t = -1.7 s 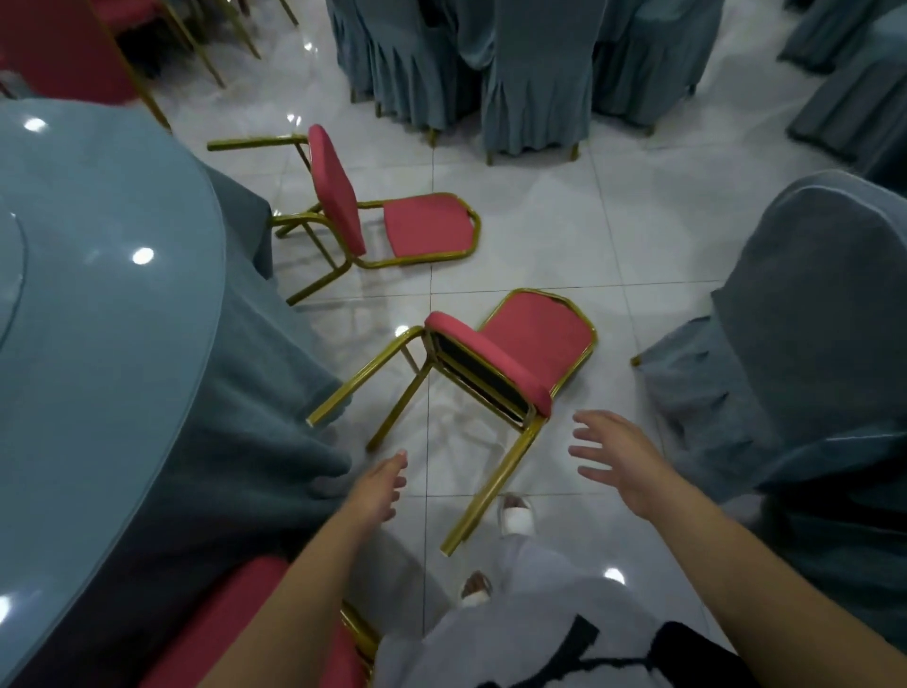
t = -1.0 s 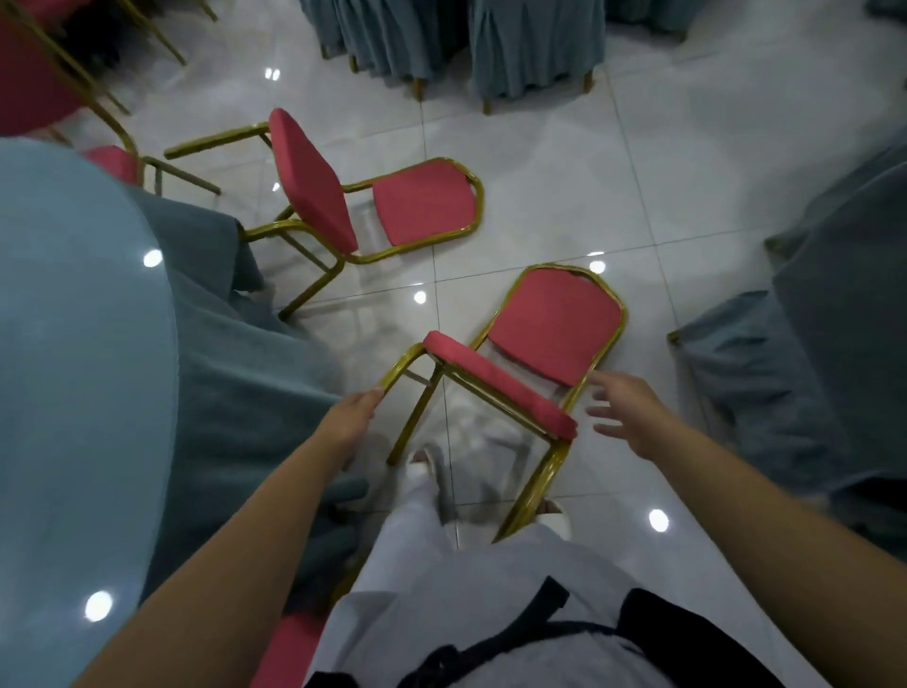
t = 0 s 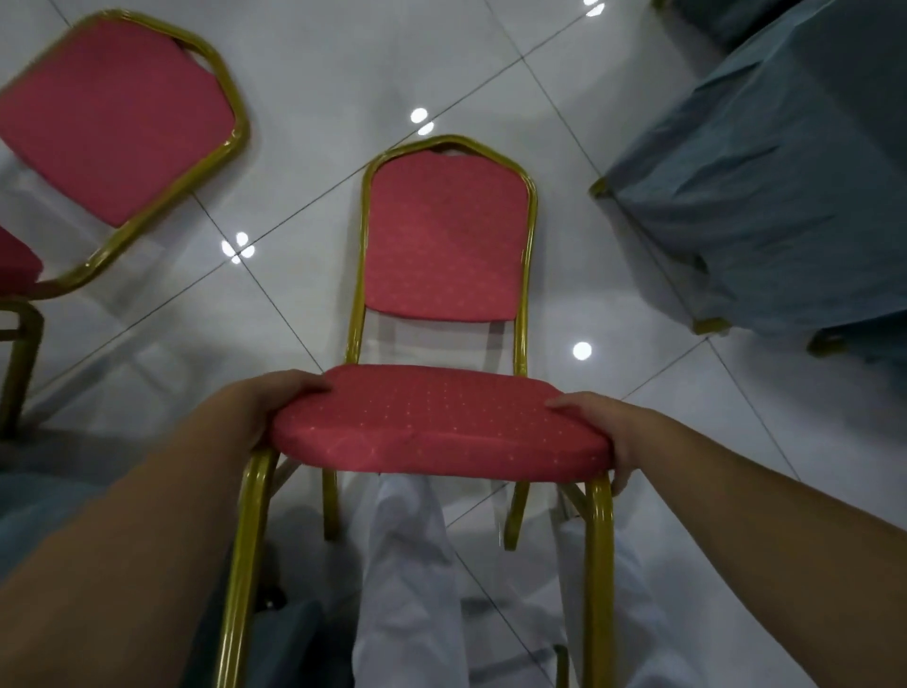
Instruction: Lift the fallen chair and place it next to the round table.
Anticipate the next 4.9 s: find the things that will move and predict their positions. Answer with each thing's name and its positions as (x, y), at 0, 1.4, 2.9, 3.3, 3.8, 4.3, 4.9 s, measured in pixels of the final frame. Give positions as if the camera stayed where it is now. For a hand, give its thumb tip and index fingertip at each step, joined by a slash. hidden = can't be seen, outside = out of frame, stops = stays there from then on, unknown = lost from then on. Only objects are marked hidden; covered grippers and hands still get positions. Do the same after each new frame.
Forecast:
red banquet chair with gold frame: (442, 376) (425, 251) (410, 503) (401, 464) (405, 531) (358, 633) (358, 633)
left hand: (335, 391)/(326, 415) (255, 297)/(222, 261) unknown
right hand: (537, 415)/(574, 440) (583, 331)/(620, 285) unknown

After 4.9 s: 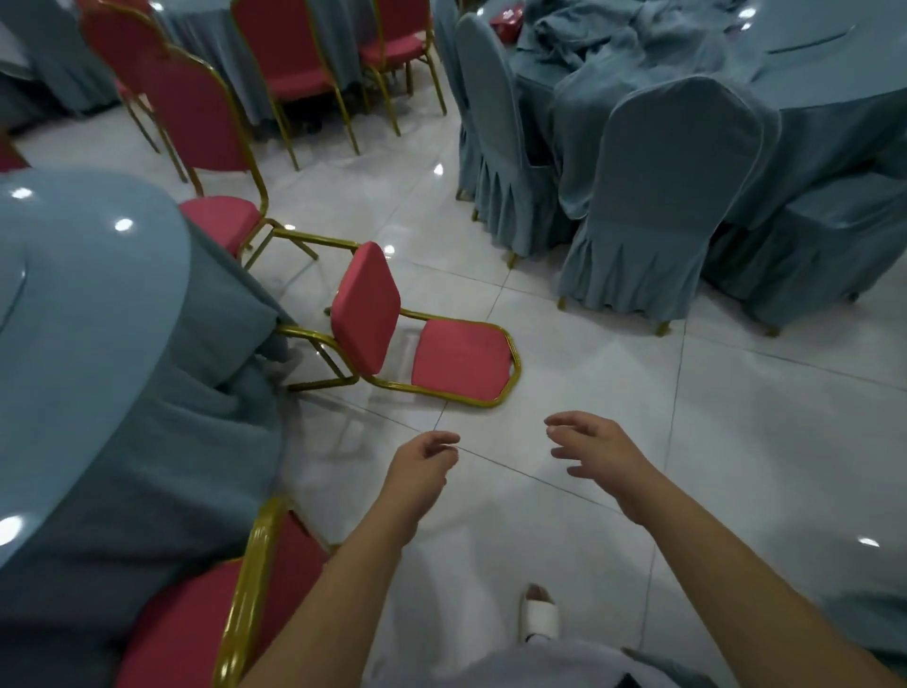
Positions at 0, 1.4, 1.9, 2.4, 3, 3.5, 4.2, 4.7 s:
red banquet chair with gold frame: (394, 329) (394, 329) (394, 329) (407, 351) (417, 339) (423, 269) (398, 285) (340, 295)
left hand: (452, 454)/(462, 441) (485, 328)/(463, 350) (494, 373)/(480, 391) (465, 395)/(466, 403) (469, 387)/(476, 396) (481, 269)/(472, 290) (463, 234)/(463, 229) (388, 234)/(389, 227)
right hand: (550, 429)/(542, 425) (521, 221)/(514, 216) (511, 305)/(505, 292) (479, 335)/(478, 331) (506, 304)/(505, 308) (492, 163)/(484, 171) (463, 178)/(452, 176) (388, 182)/(381, 184)

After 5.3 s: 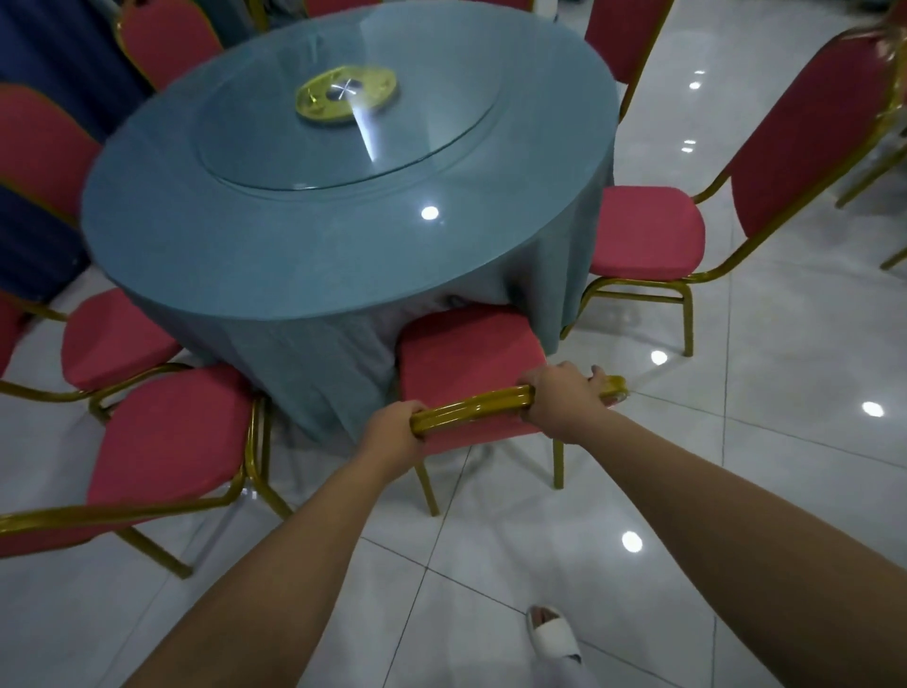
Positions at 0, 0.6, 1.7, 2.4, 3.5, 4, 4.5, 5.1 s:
red banquet chair with gold frame: (149, 461) (149, 461) (115, 469) (147, 463) (201, 440) (237, 405) stops
red banquet chair with gold frame: (479, 380) (420, 401) stops
left hand: (417, 442)/(431, 433) (427, 530)/(396, 437) outside outside outside outside outside outside
right hand: (525, 407)/(523, 408) (472, 448)/(461, 371) outside outside outside outside/(39, 453) outside/(33, 407) outside

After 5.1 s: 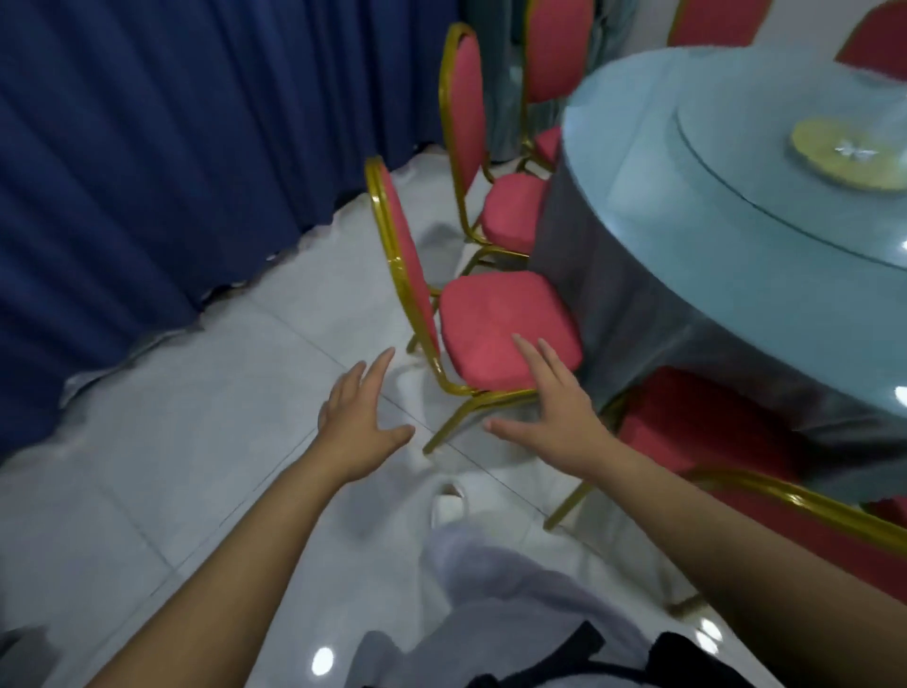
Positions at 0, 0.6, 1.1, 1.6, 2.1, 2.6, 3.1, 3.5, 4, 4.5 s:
red banquet chair with gold frame: (475, 315) (483, 320) (487, 305) (463, 306) (480, 309) (535, 314) (534, 306) stops
red banquet chair with gold frame: (496, 184) (496, 184) (496, 184) (496, 184) (496, 184) (496, 184) (496, 184) (496, 184) (496, 184) (513, 166)
left hand: (415, 425)/(389, 346) (265, 225)/(245, 164) (349, 170)/(372, 118) (327, 200)/(368, 192) (375, 198)/(396, 203) (454, 200)/(479, 200) (462, 152)/(492, 160) (420, 63)/(439, 55) (401, 33)/(422, 13) (451, 33)/(482, 14)
right hand: (483, 424)/(513, 334) (347, 191)/(374, 156) (374, 199)/(387, 160) (344, 215)/(342, 209) (379, 176)/(394, 212) (520, 207)/(547, 233) (498, 139)/(527, 148) (418, 74)/(444, 77) (418, 45)/(454, 39) (462, 49)/(471, 46)

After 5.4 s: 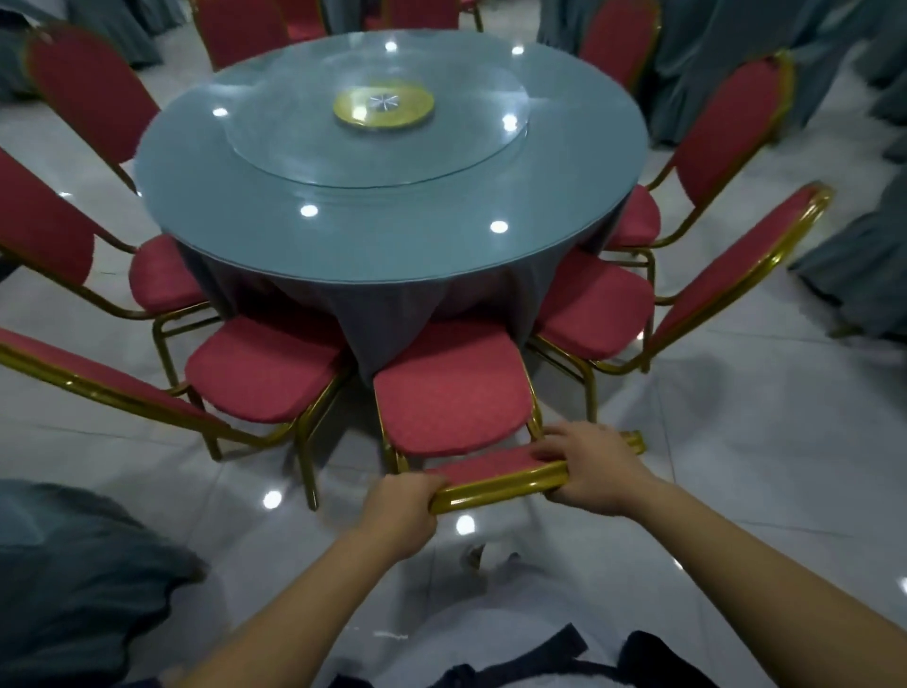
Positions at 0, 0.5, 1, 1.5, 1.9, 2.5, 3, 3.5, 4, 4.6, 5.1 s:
red banquet chair with gold frame: (465, 411) (460, 428) (453, 385) (441, 381) (441, 381) (441, 381) (441, 381) (441, 381) (215, 332) (201, 342) (189, 376)
red banquet chair with gold frame: (234, 372) (234, 372) (234, 372) (234, 372) (234, 372) (234, 372) (197, 355) (212, 303) (66, 222) stops
left hand: (430, 504)/(450, 489) (414, 517)/(416, 470) (405, 432)/(410, 403) (381, 413)/(350, 363) (147, 446)/(93, 406) outside outside/(16, 312) (43, 250)/(54, 247) (1, 282)/(7, 284) outside/(27, 308) outside/(0, 360)
right hand: (538, 486)/(524, 457) (514, 499)/(530, 441) (494, 407)/(505, 360) (421, 352)/(406, 331) (204, 404)/(195, 368) outside outside/(5, 320) (71, 245)/(70, 228) (40, 305)/(71, 281) outside/(13, 339) outside

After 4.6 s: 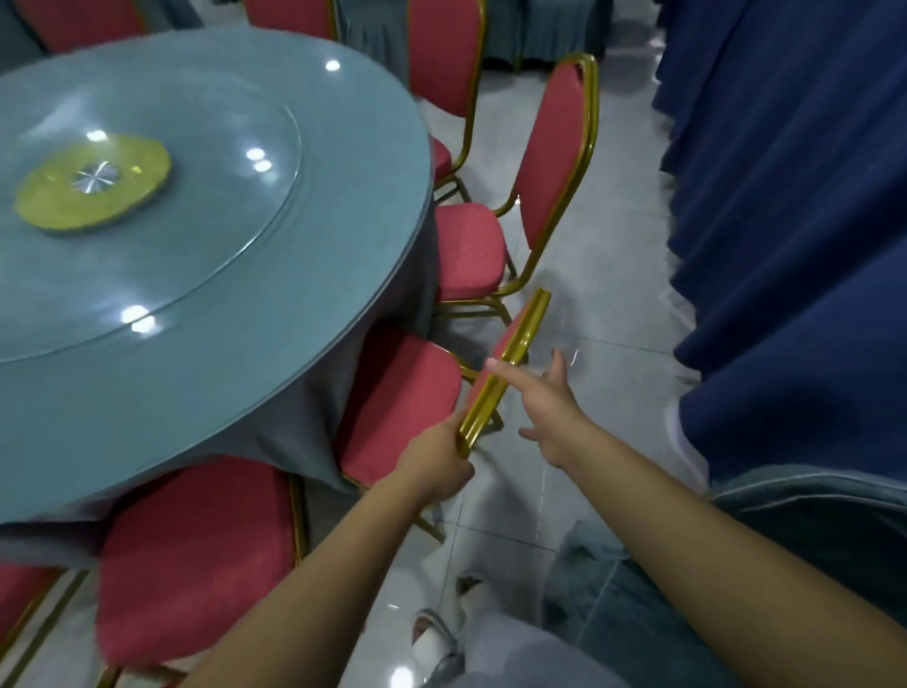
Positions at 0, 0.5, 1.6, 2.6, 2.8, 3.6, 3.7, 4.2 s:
red banquet chair with gold frame: (425, 397) (462, 411) (424, 453) stops
red banquet chair with gold frame: (191, 567) (191, 567) outside outside outside outside outside outside
left hand: (464, 467)/(479, 402) (567, 488)/(550, 407) outside outside outside outside outside outside
right hand: (488, 361)/(552, 346) (581, 367)/(601, 335) outside outside outside outside outside outside

